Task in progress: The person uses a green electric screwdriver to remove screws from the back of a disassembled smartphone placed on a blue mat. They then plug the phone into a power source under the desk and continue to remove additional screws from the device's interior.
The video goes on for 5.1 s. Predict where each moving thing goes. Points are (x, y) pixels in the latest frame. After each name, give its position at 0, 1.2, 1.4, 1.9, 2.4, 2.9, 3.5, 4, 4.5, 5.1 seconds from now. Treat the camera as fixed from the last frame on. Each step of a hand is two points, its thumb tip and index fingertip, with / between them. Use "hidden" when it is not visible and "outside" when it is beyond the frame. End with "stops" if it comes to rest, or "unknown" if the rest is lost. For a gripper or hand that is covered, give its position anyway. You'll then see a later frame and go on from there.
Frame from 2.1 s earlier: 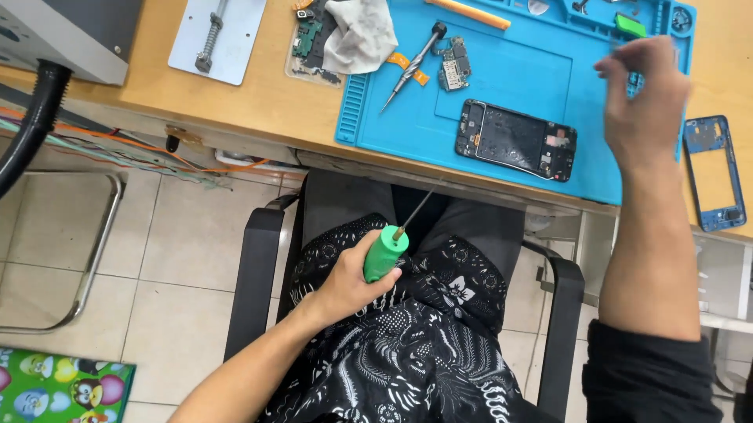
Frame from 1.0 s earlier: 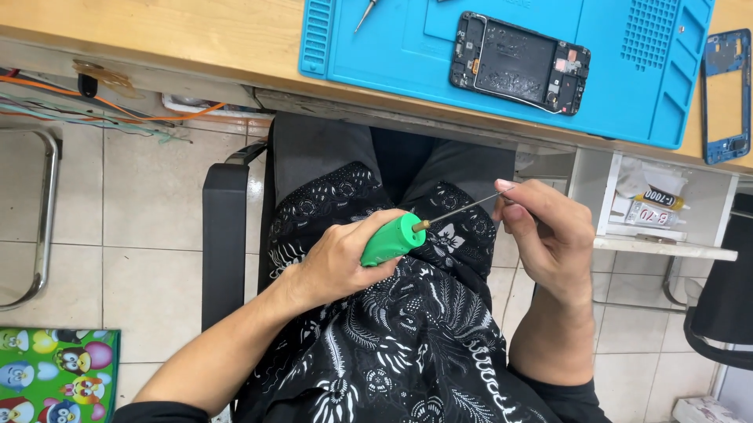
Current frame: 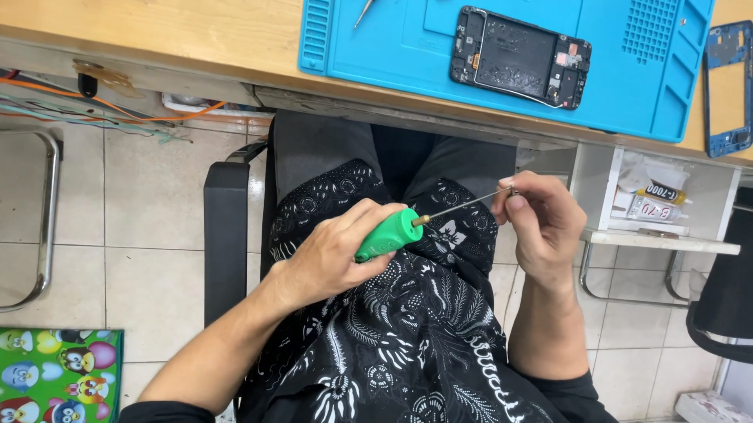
green electric screwdriver: (391, 234) (393, 235) (387, 239) (382, 236) (383, 235) (371, 229) (326, 206) (201, 197) (173, 210) (155, 218)
thin metal blade tool: (512, 192) (583, 191) (599, 190) (564, 195) (540, 199) hidden hidden hidden (499, 202) hidden
left hand: (392, 254)/(406, 209) (399, 264)/(408, 224) (393, 262)/(402, 223) (389, 258)/(395, 221) (386, 256)/(396, 220) (392, 249)/(386, 213) (366, 228)/(349, 185) (237, 190)/(204, 171) (186, 278)/(186, 260) (168, 226)/(151, 225)

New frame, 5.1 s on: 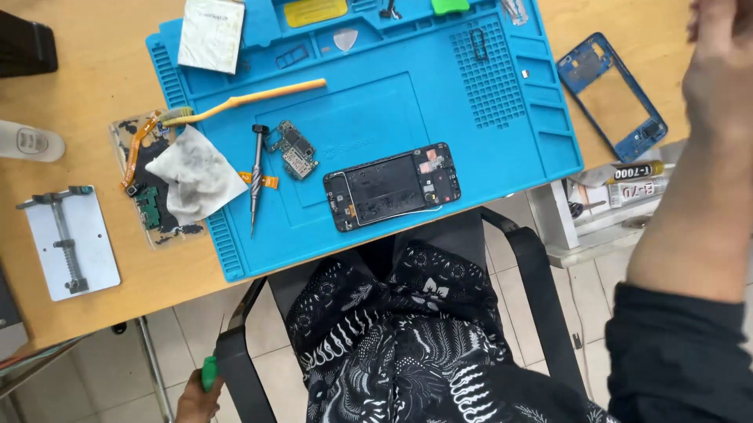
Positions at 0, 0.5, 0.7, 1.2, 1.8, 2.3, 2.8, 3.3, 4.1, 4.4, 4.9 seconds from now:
green electric screwdriver: (209, 372) (123, 422) (402, 267) (551, 201) (484, 169) (499, 155) (496, 158) (477, 172) stops
black disassembled smartphone: (392, 187) (392, 187) (392, 187) (393, 185) (386, 151) (393, 144) (395, 146) (391, 149) (387, 144) stops
left hand: (220, 376)/(209, 378) outside/(118, 394) (393, 298)/(375, 251) (375, 223)/(351, 165) (387, 197)/(344, 162) (411, 192)/(376, 133) (396, 177)/(377, 134) (373, 186)/(355, 163) stops

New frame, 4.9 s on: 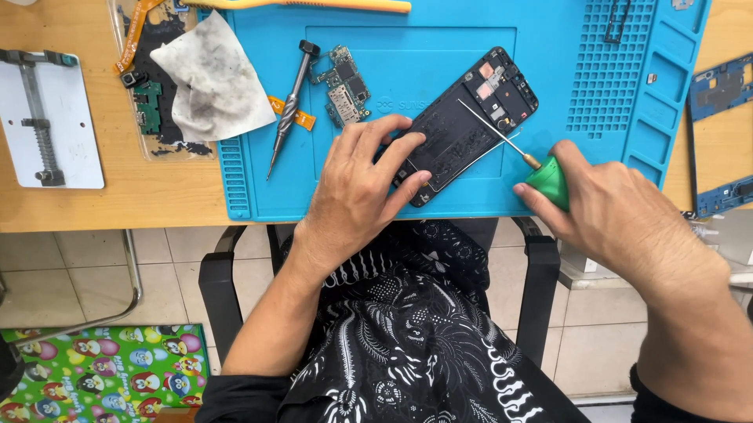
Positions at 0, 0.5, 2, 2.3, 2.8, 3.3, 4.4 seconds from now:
green electric screwdriver: (549, 183) (544, 183) (547, 182) (544, 186) (582, 195) (552, 194) (534, 195)
left hand: (427, 170)/(420, 137) (426, 171)/(417, 138) (425, 171)/(417, 138) (427, 171)/(420, 129) (457, 176)/(452, 113) (413, 189)/(403, 136) (422, 189)/(411, 132)
right hand: (521, 203)/(562, 169) (539, 207)/(527, 171) (564, 209)/(523, 173) (548, 210)/(521, 174) (550, 195)/(564, 177) (522, 214)/(550, 176) (509, 209)/(549, 186)

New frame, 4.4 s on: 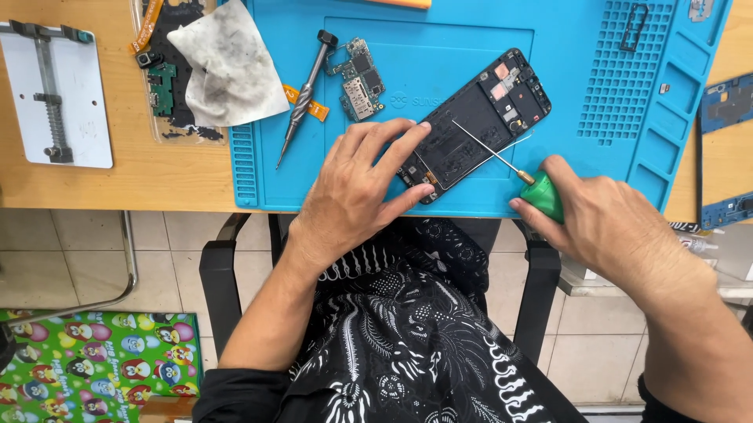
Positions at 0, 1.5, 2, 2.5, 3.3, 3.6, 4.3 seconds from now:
green electric screwdriver: (542, 196) (535, 182) (538, 185) (532, 192) (536, 191) stops
left hand: (433, 184)/(426, 125) (133, 323)/(144, 315) unknown
right hand: (516, 210)/(558, 188) (506, 194)/(551, 173) (509, 195)/(553, 176) (505, 204)/(549, 183) (508, 208)/(547, 180) (509, 208)/(550, 181) (568, 204)/(505, 188)

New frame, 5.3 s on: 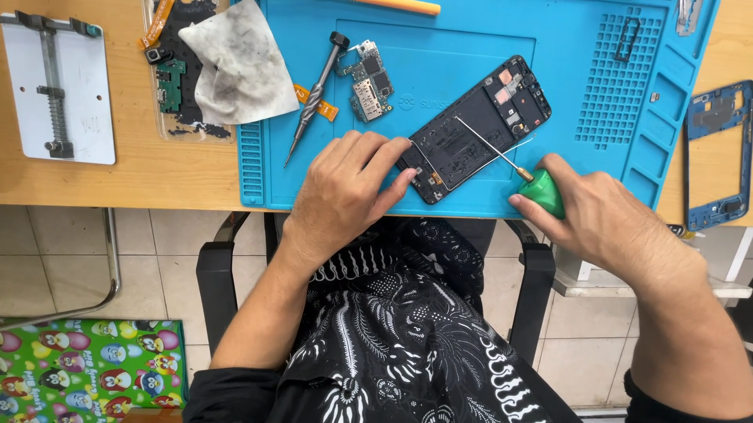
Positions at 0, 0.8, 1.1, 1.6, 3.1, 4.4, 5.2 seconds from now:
green electric screwdriver: (542, 193) (542, 193) (539, 193) (536, 193) (549, 195) (552, 190) (574, 200)
black disassembled smartphone: (473, 129) (472, 129) (472, 129) (471, 128) (473, 129) (475, 128) (466, 164)
left hand: (415, 167)/(405, 144) (412, 166)/(404, 144) (412, 166)/(404, 144) (412, 166)/(404, 144) (415, 165)/(406, 145) (417, 165)/(407, 144) (421, 206)/(448, 127)
right hand: (581, 207)/(510, 193) (574, 207)/(510, 194) (573, 206)/(509, 194) (574, 205)/(507, 195) (521, 216)/(552, 181) (524, 210)/(558, 179) (547, 227)/(574, 176)

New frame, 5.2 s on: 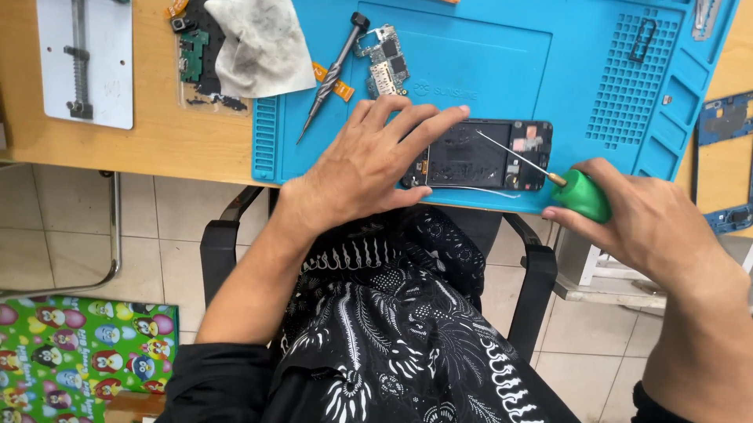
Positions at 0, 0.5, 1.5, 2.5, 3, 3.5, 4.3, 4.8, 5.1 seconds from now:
green electric screwdriver: (581, 196) (551, 193) (533, 194) stops
left hand: (428, 193)/(461, 108) (417, 191)/(444, 111) stops
right hand: (552, 222)/(582, 173) (527, 213)/(570, 185) (507, 212)/(546, 182) (507, 212)/(547, 185) (507, 209)/(548, 184) (506, 208)/(545, 179) (504, 203)/(539, 169) (506, 207)/(550, 181) (504, 208)/(547, 184)

